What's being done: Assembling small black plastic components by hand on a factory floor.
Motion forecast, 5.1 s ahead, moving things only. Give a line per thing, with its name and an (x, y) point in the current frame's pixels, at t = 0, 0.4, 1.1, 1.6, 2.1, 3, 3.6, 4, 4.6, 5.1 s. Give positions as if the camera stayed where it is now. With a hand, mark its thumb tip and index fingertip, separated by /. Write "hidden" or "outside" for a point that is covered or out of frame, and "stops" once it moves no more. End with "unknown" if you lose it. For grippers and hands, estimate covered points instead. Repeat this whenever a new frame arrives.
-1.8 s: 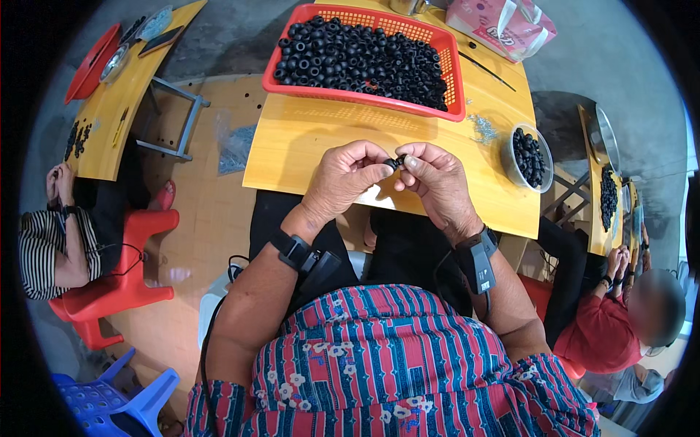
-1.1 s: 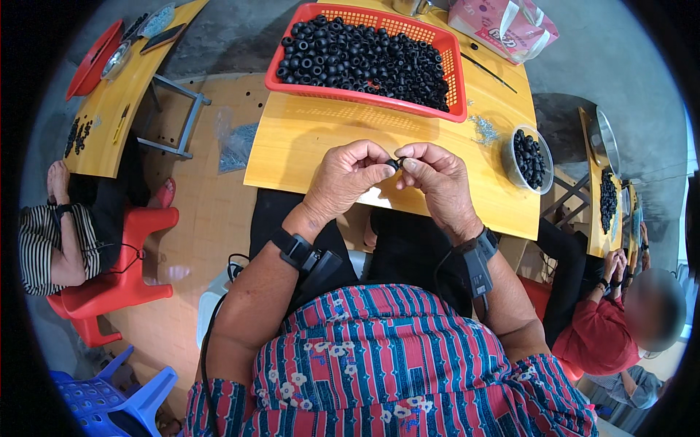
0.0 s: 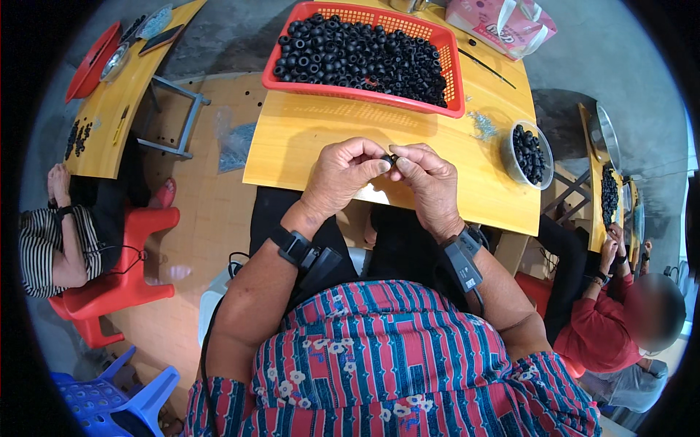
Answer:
left hand: (384, 164)/(385, 163) (386, 165)/(385, 163) (385, 169)/(385, 159) (390, 172)/(393, 144) (396, 170)/(393, 145) (387, 166)/(393, 149) (387, 166)/(389, 159) (385, 165)/(387, 159) stops
right hand: (401, 160)/(393, 151) (401, 156)/(390, 151) (404, 156)/(389, 168) (396, 160)/(385, 164) (390, 167)/(382, 163) (406, 158)/(389, 161) (405, 159)/(398, 162) (405, 160)/(398, 155) (403, 155)/(393, 157) (402, 154)/(385, 168)

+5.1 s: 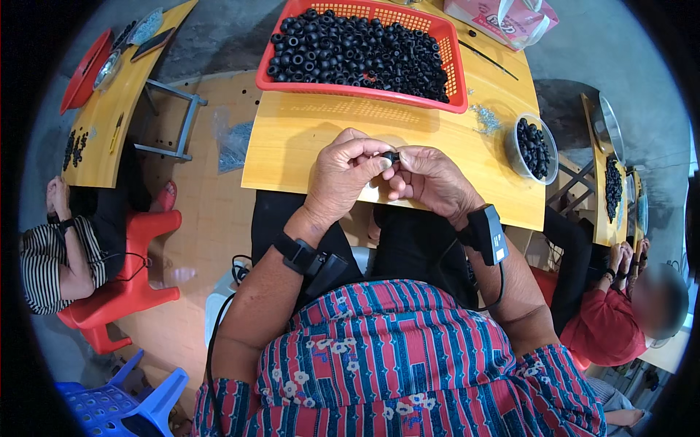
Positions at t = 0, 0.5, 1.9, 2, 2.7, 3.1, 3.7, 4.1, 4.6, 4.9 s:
black plastic ball assembly: (390, 157) (389, 156) (393, 151) (394, 152) (386, 157) (425, 147) (542, 165) hidden hidden hidden
left hand: (382, 163)/(386, 152) (383, 162)/(389, 149) (388, 158)/(396, 137) (388, 158)/(395, 136) (391, 161)/(397, 146) (385, 156)/(393, 136) (382, 167)/(394, 150) (381, 170)/(394, 153) (387, 172)/(399, 155) (385, 172)/(399, 157)
right hand: (405, 151)/(388, 166) (402, 147)/(391, 161) (405, 144)/(386, 152) (406, 144)/(386, 152) (389, 162)/(378, 160) (439, 143)/(418, 151) (539, 168)/(548, 161) (479, 112)/(480, 99) (396, 78)/(390, 59) (386, 82)/(380, 66)

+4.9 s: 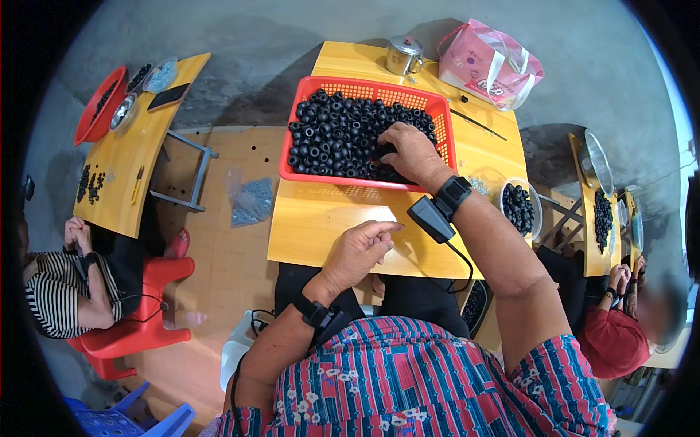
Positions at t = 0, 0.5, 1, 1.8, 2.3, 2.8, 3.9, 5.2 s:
round black plastic shell: hidden hidden hidden hidden hidden (403, 220) (373, 231) (376, 229)
left hand: (387, 243)/(398, 229) (389, 241)/(397, 224) (385, 238)/(396, 224) (387, 240)/(397, 225) (387, 239)/(398, 225) (379, 245)/(384, 222) (374, 234)/(373, 229) (375, 234)/(374, 228)
right hand: (387, 159)/(381, 143) (399, 172)/(386, 162) (421, 178)/(416, 155) (397, 168)/(388, 160) (397, 157)/(392, 148) (411, 228)/(404, 219) (440, 214)/(439, 211) (451, 218)/(455, 214)

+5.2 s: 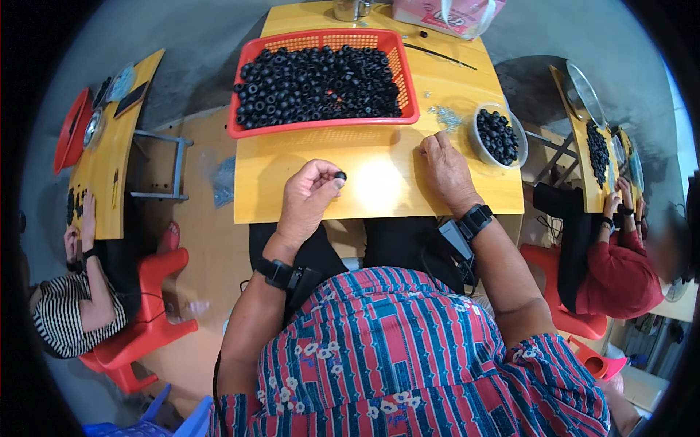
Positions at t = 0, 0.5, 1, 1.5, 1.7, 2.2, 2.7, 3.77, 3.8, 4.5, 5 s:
round black plastic shell: (340, 176) (341, 174) (340, 172) (339, 173) (339, 172) (336, 170) (332, 171) (341, 170) (340, 170) (338, 172) (329, 186)
small black plastic insert: hidden hidden hidden hidden hidden hidden hidden hidden hidden (369, 142) (362, 191)
left hand: (339, 181)/(337, 175) (341, 179)/(341, 175) (341, 177)/(340, 174) (339, 178)/(340, 172) (338, 177)/(340, 172) (333, 174)/(337, 168) (330, 173)/(333, 167) (338, 174)/(342, 168) (338, 174)/(341, 168) (337, 175)/(339, 168) (325, 189)/(331, 180)
right hand: (425, 155)/(428, 150) (387, 160)/(388, 156) (353, 172)/(352, 171) (345, 171)/(346, 167) (346, 170)/(345, 166) (343, 171)/(338, 162) (343, 171)/(338, 168) (376, 118)/(365, 112) (376, 118)/(365, 113) (372, 147)/(364, 140) (363, 196)/(361, 195)

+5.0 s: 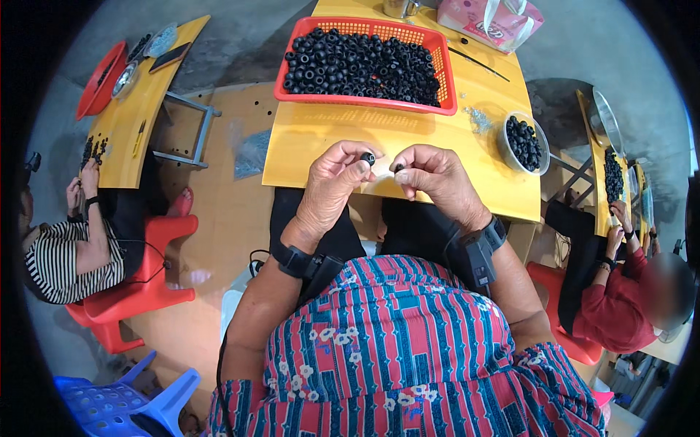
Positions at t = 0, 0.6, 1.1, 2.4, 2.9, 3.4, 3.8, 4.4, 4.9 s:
round black plastic shell: (367, 158) (377, 162) (375, 167) (383, 167) (380, 166) (379, 162) (378, 162) (377, 161) (373, 159)
small black plastic insert: (399, 168) (387, 166) (388, 165) (392, 163) (389, 162) (387, 158) (384, 159) (388, 154) (383, 160)
left hand: (364, 160)/(370, 153) (376, 168)/(380, 158) (373, 173)/(378, 160) (379, 171)/(381, 165) stops
right hand: (399, 173)/(396, 173) (395, 164)/(389, 170) (396, 159)/(391, 169) (400, 158)/(390, 161) (397, 161)/(389, 160) (392, 160)/(389, 159) (389, 164)/(386, 163) (395, 158)/(389, 158) (391, 161)/(385, 165)

